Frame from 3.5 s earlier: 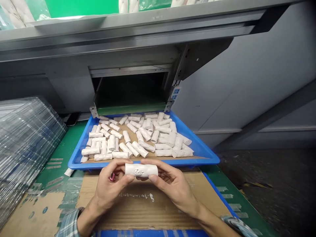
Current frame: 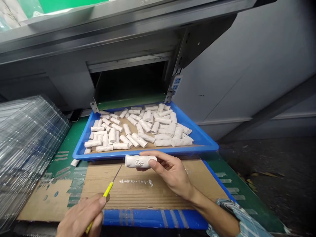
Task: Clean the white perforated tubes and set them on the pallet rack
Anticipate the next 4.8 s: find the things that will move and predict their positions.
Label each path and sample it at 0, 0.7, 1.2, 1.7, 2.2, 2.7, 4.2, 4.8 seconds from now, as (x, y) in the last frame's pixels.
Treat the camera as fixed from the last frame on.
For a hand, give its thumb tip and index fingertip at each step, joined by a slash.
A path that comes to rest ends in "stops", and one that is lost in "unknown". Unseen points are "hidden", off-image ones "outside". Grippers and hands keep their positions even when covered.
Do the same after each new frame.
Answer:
white perforated tube: (141, 161) (136, 167) (138, 161) (137, 161) (135, 162) (135, 163) (134, 167) (136, 176)
yellow-handled needle file: hidden (108, 174) hidden hidden hidden hidden hidden (95, 176)
pink craft knife: hidden (99, 191) (114, 172) (112, 171) (112, 171) (111, 174) (116, 176) (107, 183)
right hand: (147, 160)/(140, 155) (143, 172)/(140, 160) (149, 163)/(142, 155) (143, 167)/(139, 149) (142, 168)/(137, 152) (141, 168)/(139, 148) (138, 173)/(132, 159) (142, 179)/(128, 168)

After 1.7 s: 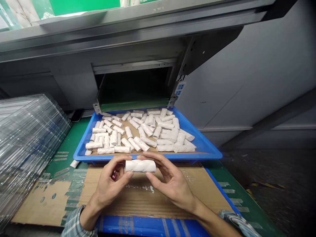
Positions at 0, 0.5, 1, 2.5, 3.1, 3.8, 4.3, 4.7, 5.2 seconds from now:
white perforated tube: (140, 166) (138, 167) (138, 168) (137, 172) (139, 182) (138, 189) (137, 189) stops
pink craft knife: (115, 175) (114, 175) (113, 177) (118, 180) (110, 188) (108, 188) (109, 192) stops
left hand: (131, 170)/(129, 159) (128, 168)/(130, 158) (127, 171)/(129, 159) (133, 177)/(134, 165) (137, 191)/(131, 181) (141, 197)/(127, 190) (136, 195)/(129, 196) (133, 194)/(132, 181) (137, 195)/(129, 190)
right hand: (146, 172)/(143, 154) (145, 173)/(141, 156) (144, 174)/(143, 153) (141, 178)/(136, 164) (145, 185)/(132, 173) (144, 190)/(130, 179) (142, 192)/(131, 181) (141, 193)/(133, 178) (141, 190)/(135, 180)

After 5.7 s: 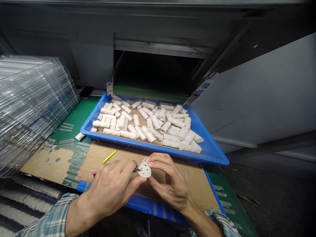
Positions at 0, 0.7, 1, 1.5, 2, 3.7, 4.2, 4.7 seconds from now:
pink craft knife: (115, 172) (118, 176) (130, 175) hidden hidden (136, 200) hidden hidden
left hand: (142, 175)/(137, 171) (142, 176)/(137, 181) (145, 174)/(142, 163) (130, 167)/(140, 156) (134, 168)/(143, 160) (150, 192)/(153, 187) unknown
right hand: (147, 171)/(147, 164) (148, 170)/(150, 166) (145, 172)/(146, 162) (146, 172)/(148, 155) (147, 172)/(145, 161) (154, 159)/(141, 147) unknown

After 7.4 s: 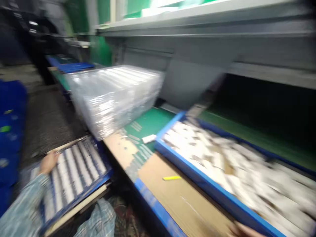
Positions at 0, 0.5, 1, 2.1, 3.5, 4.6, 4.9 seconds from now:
white perforated tube: hidden (261, 185) (297, 223) outside outside stops
pink craft knife: hidden hidden (167, 192) (234, 198) (230, 201) (232, 203) (230, 200)

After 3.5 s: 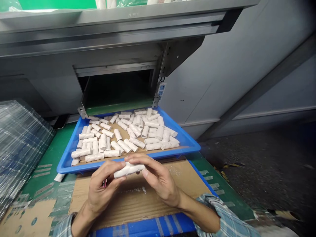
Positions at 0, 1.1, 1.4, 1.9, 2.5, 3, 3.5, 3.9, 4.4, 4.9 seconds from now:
pink craft knife: (105, 183) (106, 184) (104, 183) (104, 182) (105, 184) (106, 183) (105, 183) (106, 184) (108, 180) (95, 187)
right hand: (143, 169)/(129, 163) (143, 169)/(130, 165) (143, 171)/(130, 163) (144, 172)/(130, 165) (144, 171)/(132, 168) (143, 169)/(132, 166) (143, 170)/(131, 164) (144, 168)/(132, 167) (132, 174)/(130, 161) (133, 177)/(130, 161)

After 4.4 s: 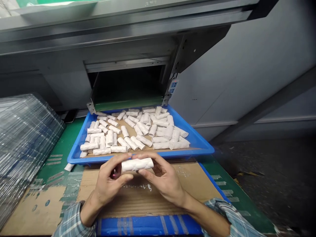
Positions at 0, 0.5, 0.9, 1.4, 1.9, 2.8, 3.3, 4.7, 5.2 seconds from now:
white perforated tube: (137, 165) (139, 166) (139, 168) (140, 170) (137, 171) (136, 164) (135, 170) (136, 185) (134, 184)
pink craft knife: (115, 174) (103, 179) (103, 179) (103, 180) (117, 175) (113, 173) (119, 179) (103, 186) (103, 190)
left hand: (130, 174)/(129, 155) (132, 173)/(127, 157) (132, 174)/(127, 158) (131, 175)/(127, 159) (133, 167)/(132, 164) (128, 166)/(126, 158) (130, 178)/(126, 168) (138, 195)/(123, 188) (131, 192)/(123, 192)
right hand: (140, 170)/(138, 157) (140, 173)/(138, 157) (139, 174)/(137, 158) (140, 177)/(138, 162) (140, 177)/(135, 168) (139, 170)/(137, 151) (136, 174)/(131, 163) (140, 189)/(124, 171) (139, 188)/(125, 170)

